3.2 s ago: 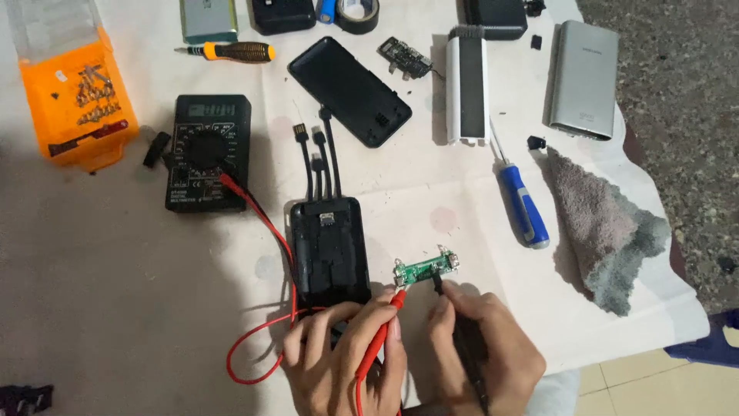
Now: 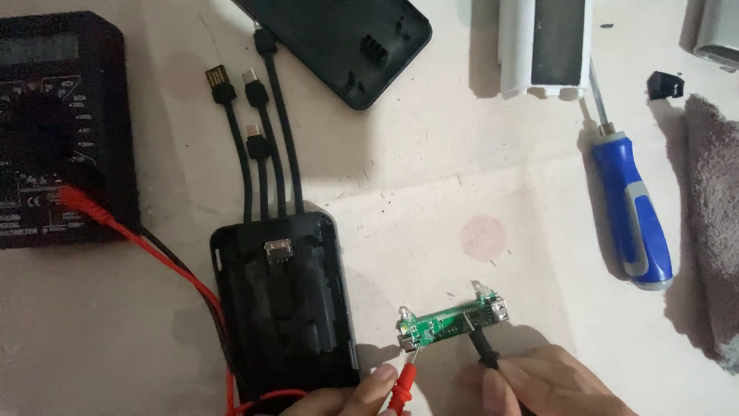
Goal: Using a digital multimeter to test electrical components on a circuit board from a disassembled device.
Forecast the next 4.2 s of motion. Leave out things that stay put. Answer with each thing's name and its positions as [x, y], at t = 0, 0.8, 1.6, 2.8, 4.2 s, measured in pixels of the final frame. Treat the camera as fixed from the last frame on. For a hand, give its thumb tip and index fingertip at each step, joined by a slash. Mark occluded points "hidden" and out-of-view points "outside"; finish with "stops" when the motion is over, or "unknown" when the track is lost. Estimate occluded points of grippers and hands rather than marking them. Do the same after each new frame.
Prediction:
red multimeter probe: [403, 387] [400, 391] outside outside outside
black multimeter probe: [497, 370] [512, 408] outside outside outside
left hand: [398, 408]/[392, 371] [397, 402]/[392, 405] [406, 397]/[394, 413] [408, 395]/[398, 401] outside/[415, 411]
right hand: [487, 368]/[477, 377] [484, 365]/[486, 393] [473, 409]/outside outside outside

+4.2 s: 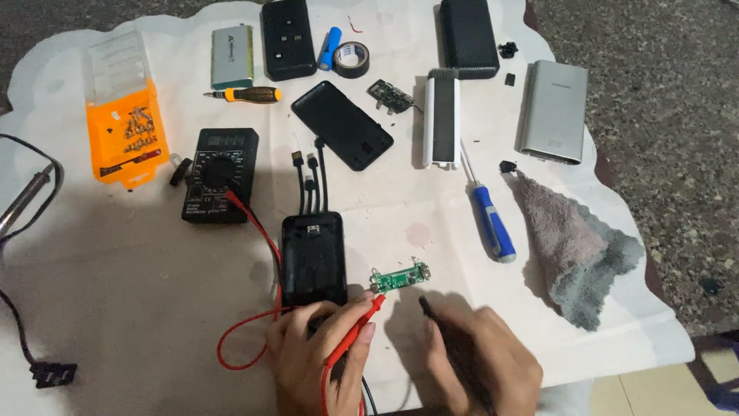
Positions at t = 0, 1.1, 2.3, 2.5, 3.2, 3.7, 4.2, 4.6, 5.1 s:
black multimeter probe: [455, 352] [434, 329] [425, 318] [427, 321] [462, 315] [461, 319] [464, 315] [467, 322] [472, 326]
right hand: [424, 328]/[427, 310] [406, 308]/[404, 308] [405, 305]/[402, 306] [402, 302]/[402, 302] [432, 297]/[429, 300] [430, 293]/[431, 298] [434, 292]/[435, 291] [437, 296]/[438, 302] [443, 301]/[439, 308]

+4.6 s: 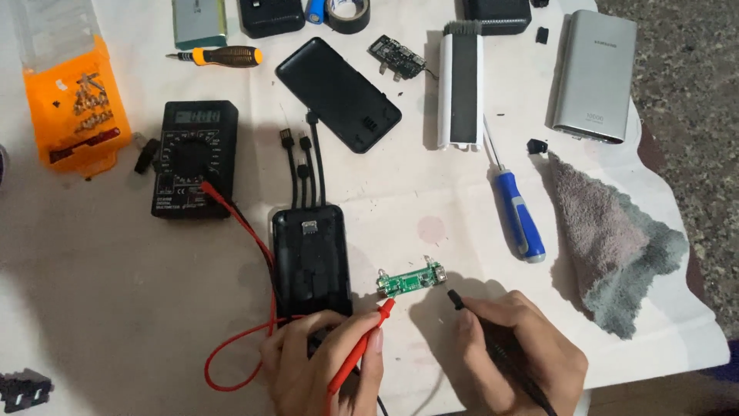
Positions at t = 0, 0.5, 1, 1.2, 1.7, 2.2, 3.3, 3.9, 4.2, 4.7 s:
red multimeter probe: [358, 348] [359, 351] [352, 358] [352, 359] [352, 358] [351, 357] [355, 353] [352, 360] [353, 359] [341, 362]
black multimeter probe: [499, 350] [499, 346] [513, 327] [515, 326] [490, 335] [496, 323] [504, 266] stops
left hand: [373, 327]/[373, 316] [371, 327]/[375, 318] [366, 336]/[369, 325] [368, 336]/[368, 325] [366, 338]/[368, 325] [362, 336]/[367, 327] [369, 332]/[371, 321] [367, 335]/[369, 323] [367, 336]/[370, 324] [359, 343]/[361, 326]
right hand: [463, 317]/[462, 323] [465, 314]/[459, 322] [475, 296]/[477, 307] [478, 301]/[473, 297] [452, 305]/[451, 311] [453, 299]/[453, 305] [459, 267]/[461, 295] [459, 267]/[463, 295] [458, 268]/[463, 295] [464, 267]/[456, 280]

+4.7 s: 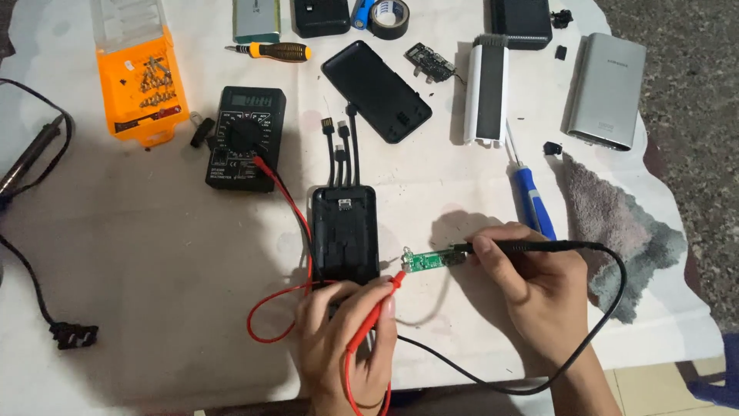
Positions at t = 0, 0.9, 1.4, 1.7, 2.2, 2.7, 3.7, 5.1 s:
red multimeter probe: [372, 315] [377, 317] [377, 317] [377, 316] [374, 311] [378, 311] [380, 310] [404, 319]
black multimeter probe: [516, 246] [467, 303] [471, 310] [473, 308] [473, 302] [467, 303] [469, 304] [501, 320]
left hand: [388, 301]/[391, 285] [389, 296]/[390, 286] [389, 292]/[390, 286] [388, 292]/[389, 285] [386, 291]/[388, 279] [389, 291]/[390, 280] [390, 291]/[394, 279] [418, 308]/[424, 289]
right hand: [484, 242]/[475, 256] [431, 289]/[432, 281] [433, 293]/[433, 288] [435, 293]/[434, 287] [432, 287]/[431, 272] [426, 288]/[426, 272] [426, 292]/[430, 274] [471, 300]/[470, 280]

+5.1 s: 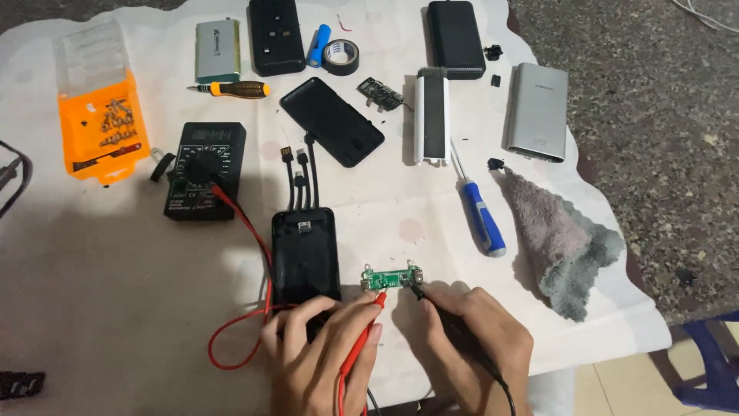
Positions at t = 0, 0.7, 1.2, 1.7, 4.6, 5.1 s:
red multimeter probe: [360, 336] [362, 333] [357, 337] [356, 335] [343, 339] [345, 340]
black multimeter probe: [453, 328] [437, 314] [433, 306] [431, 304] [477, 316] [477, 316]
left hand: [374, 325]/[379, 305] [372, 321]/[379, 303] [368, 318]/[374, 306] [366, 315]/[371, 305] [352, 325]/[353, 313] [353, 319]/[356, 310]
right hand: [423, 311]/[422, 292] [416, 296]/[414, 289] [408, 300]/[408, 286] [406, 298]/[406, 288] unknown

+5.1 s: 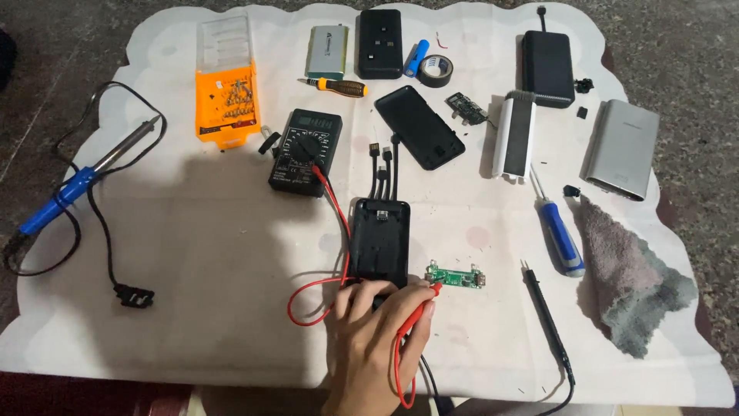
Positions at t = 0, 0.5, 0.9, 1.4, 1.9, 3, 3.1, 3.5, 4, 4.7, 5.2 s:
black multimeter probe: [544, 314] [544, 314] [544, 314] [544, 314] [544, 314] [544, 314] [544, 314] [544, 321] [524, 314] [530, 319] [529, 318]
blue and gray screwdriver: [559, 235] [559, 235] [557, 229] [593, 282] [579, 329] [581, 273] [571, 278] stops

